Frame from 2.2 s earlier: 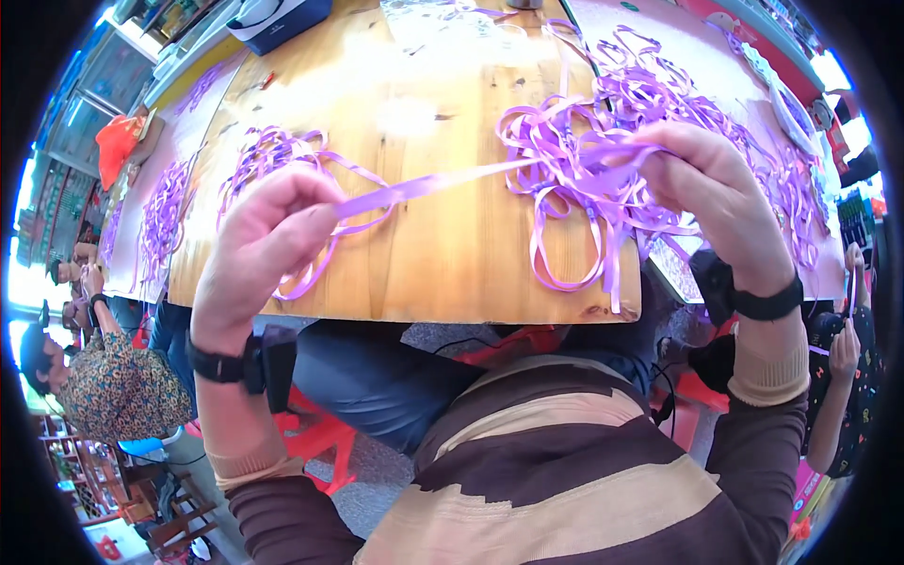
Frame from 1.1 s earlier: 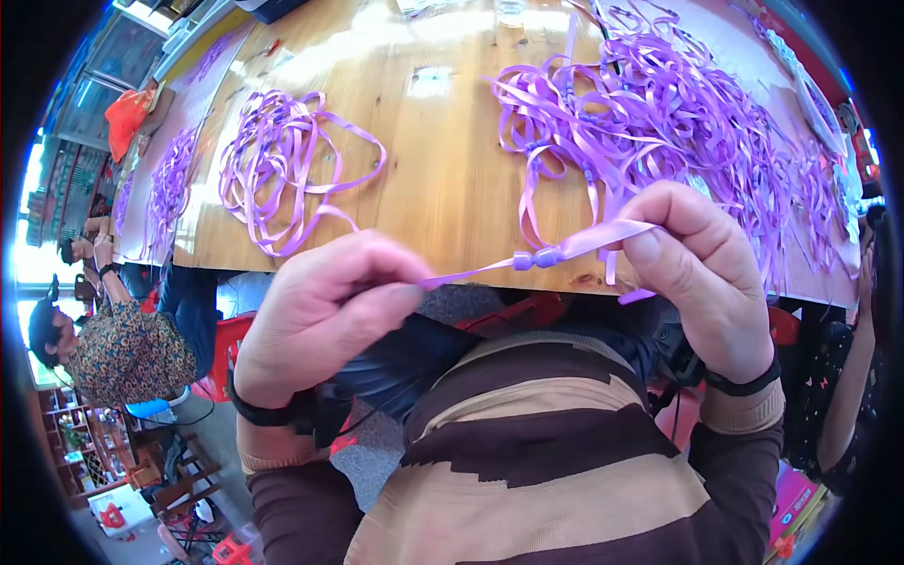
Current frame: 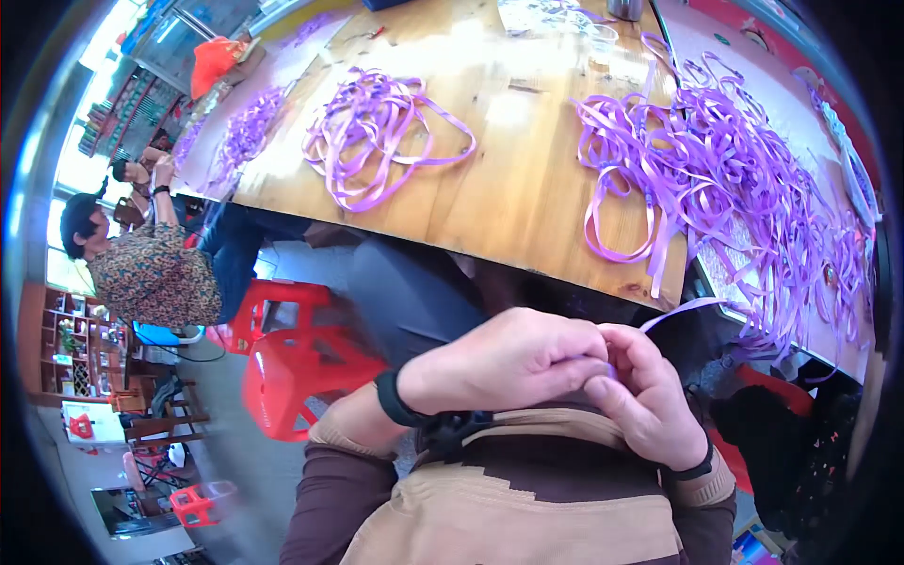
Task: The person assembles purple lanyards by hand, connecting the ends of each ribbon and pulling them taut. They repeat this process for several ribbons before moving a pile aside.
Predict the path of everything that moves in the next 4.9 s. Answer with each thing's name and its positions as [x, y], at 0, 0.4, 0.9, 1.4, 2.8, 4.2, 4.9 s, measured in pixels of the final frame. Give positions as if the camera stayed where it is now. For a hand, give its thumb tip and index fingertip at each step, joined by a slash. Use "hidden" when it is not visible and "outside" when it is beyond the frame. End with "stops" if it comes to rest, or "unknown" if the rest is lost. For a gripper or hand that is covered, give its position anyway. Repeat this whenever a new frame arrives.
purple ribbon lanyard with clasp: [616, 370] [562, 331] [557, 319] [544, 321] [551, 337] [638, 307] [688, 335]
purple ribbon lanyard with clasp: [435, 130] [435, 130] [424, 149] [446, 85] [481, 143] stops
left hand: [594, 373]/[598, 364] [433, 170]/[431, 165] [419, 151]/[419, 163] outside/[339, 13] [357, 150]/[338, 155] [588, 63]/[574, 72] [593, 56]/[584, 62]
right hand: [598, 377]/[590, 348] [583, 353]/[585, 349] [573, 337]/[577, 332] [560, 341]/[563, 334] [569, 353]/[571, 346] [656, 317]/[648, 325] [704, 347]/[693, 352]

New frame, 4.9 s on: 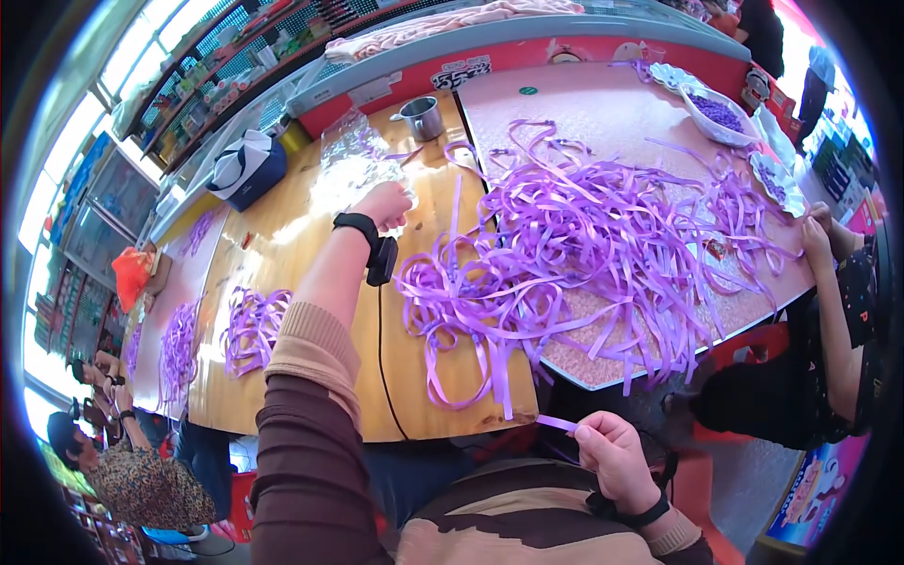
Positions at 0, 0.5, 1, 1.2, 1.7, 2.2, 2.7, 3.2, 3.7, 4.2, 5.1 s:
purple ribbon lanyard with clasp: [564, 425] [569, 412] [509, 454] [491, 461] [470, 478] [475, 478] [463, 483] [460, 481] [462, 469] [468, 471] [472, 465]
left hand: [407, 202]/[403, 211] [390, 193]/[388, 199] [476, 461]/[483, 450] [465, 469]/[471, 459] [458, 477]/[451, 470] [468, 486]/[465, 480] [454, 494]/[452, 493] [454, 491]/[449, 493] [458, 472]/[455, 476] [457, 468]/[462, 469] [460, 473]/[463, 463]
right hand: [584, 427]/[577, 434] [593, 417]/[588, 423] [534, 456]/[528, 454] [510, 471]/[506, 433] [479, 488]/[475, 479] [479, 484]/[482, 483] [477, 479]/[472, 471] [471, 480]/[465, 471] [470, 475]/[465, 465] [476, 476]/[466, 468] [487, 461]/[481, 457]

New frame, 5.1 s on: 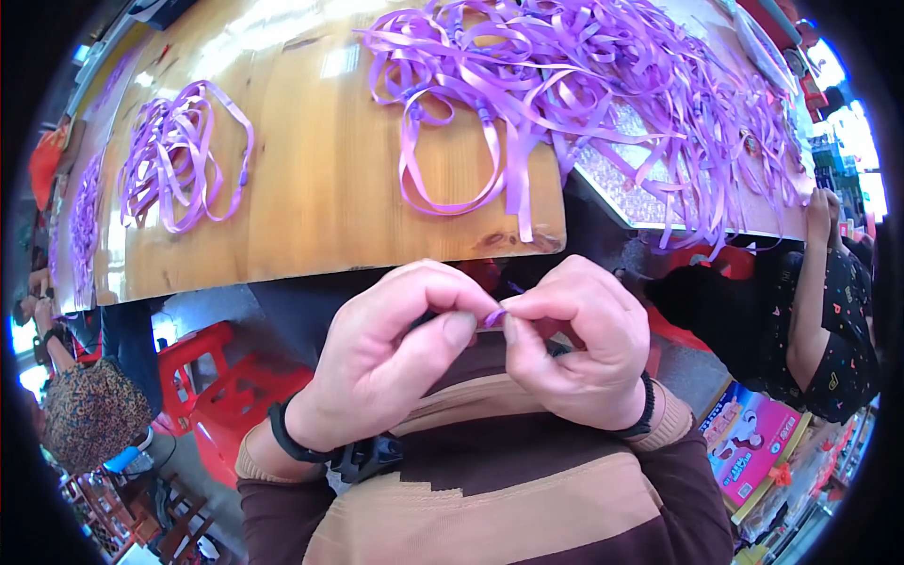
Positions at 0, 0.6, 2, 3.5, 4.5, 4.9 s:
purple ribbon lanyard with clasp: [494, 318] [511, 316] [548, 324] [469, 311] [481, 336] [448, 305]
left hand: [470, 332]/[479, 314] [495, 324]/[500, 304] [424, 374]/[432, 370] [332, 332]/[343, 328] [458, 354]/[453, 335] [440, 343]/[422, 334]
right hand: [513, 311]/[519, 303] [526, 307]/[531, 303] [583, 322]/[580, 339] [809, 222]/[799, 227] [475, 363]/[461, 292] [477, 326]/[463, 258]

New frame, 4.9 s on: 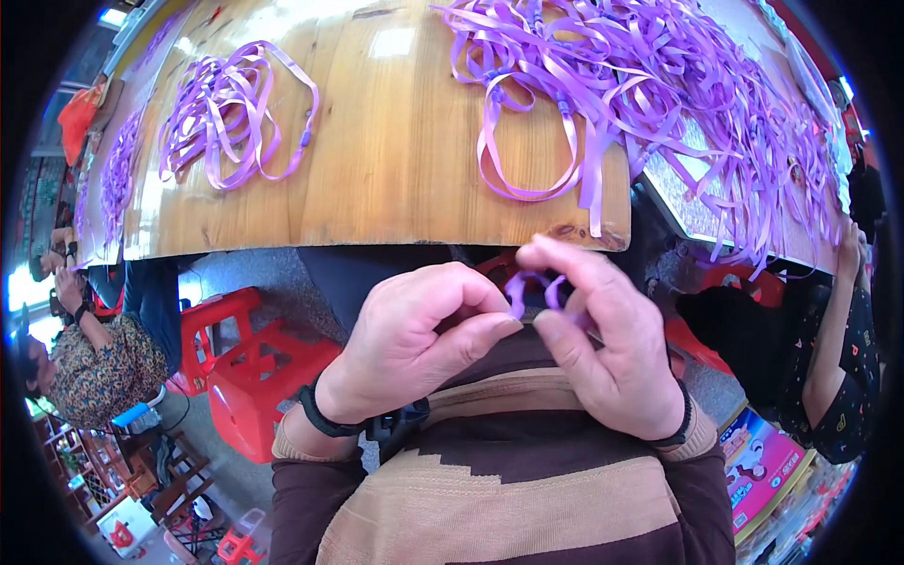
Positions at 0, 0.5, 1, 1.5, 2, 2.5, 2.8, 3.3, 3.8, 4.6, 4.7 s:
purple ribbon lanyard with clasp: [523, 290] [529, 292] [520, 308] [506, 295] [546, 314] [544, 313] [550, 301] [569, 293] [579, 283] [581, 301] [580, 302]
left hand: [509, 326]/[492, 316] [510, 316]/[494, 317] [515, 319]/[514, 281] [493, 295]/[501, 292] [517, 313]/[519, 310] [529, 332]/[526, 318] [531, 318]/[538, 305] [550, 331]/[546, 316] [548, 308]/[550, 306] [567, 307]/[563, 295] [568, 299]/[565, 294]
right hand: [548, 314]/[545, 244] [528, 326]/[527, 309] [529, 315]/[536, 304] [508, 320]/[511, 301] [540, 319]/[537, 290] [557, 318]/[561, 309] [555, 308]/[562, 290] [567, 314]/[583, 308] [565, 316]/[572, 313] [590, 303]/[599, 299] [591, 304]/[600, 300]

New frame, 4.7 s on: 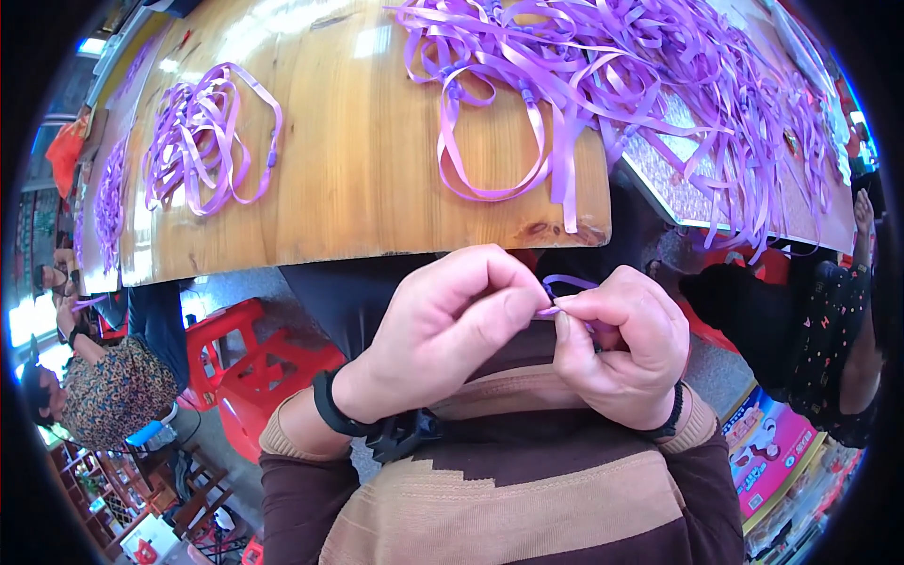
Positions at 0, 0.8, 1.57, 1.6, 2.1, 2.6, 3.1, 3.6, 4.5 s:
purple ribbon lanyard with clasp: [551, 309] [533, 321] [530, 318] [533, 322] [488, 375] [503, 416] [411, 269] [438, 388] [400, 337]
left hand: [536, 308]/[533, 301] [507, 321]/[510, 317] [512, 359]/[507, 346] [506, 366]/[500, 355] [475, 411]/[474, 374] [478, 419]/[467, 415] [168, 370]/[227, 343] [269, 535]/[294, 484] [228, 341]/[240, 333]
right hand: [566, 309]/[571, 307] [541, 323]/[551, 315] [528, 361]/[541, 349] [526, 367]/[538, 354] [512, 390]/[522, 379] [520, 423]/[534, 412] [685, 271]/[687, 245] [500, 389]/[481, 352] [609, 310]/[595, 296]

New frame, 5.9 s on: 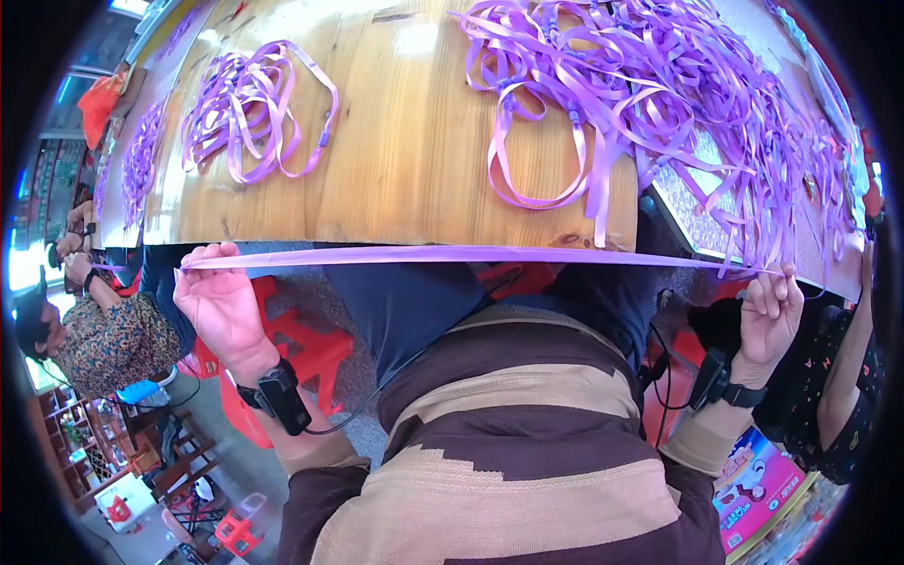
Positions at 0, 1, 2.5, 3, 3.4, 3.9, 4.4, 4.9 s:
purple ribbon lanyard with clasp: [480, 254] [495, 269] [528, 326] [522, 329] [526, 339] [526, 328] [526, 336] [530, 335]
left hand: [178, 267]/[188, 265] [206, 245]/[223, 265] [501, 332]/[505, 309] [501, 335]/[497, 316] [490, 341]/[512, 333] [507, 338]/[515, 320] [518, 347]/[527, 316] [517, 347]/[530, 322]
right hand: [792, 280]/[788, 266] [832, 281]/[827, 269] [557, 336]/[548, 312] [545, 345]/[543, 322] [540, 346]/[536, 331] [546, 339]/[545, 324] [547, 344]/[544, 329] [548, 345]/[547, 332]

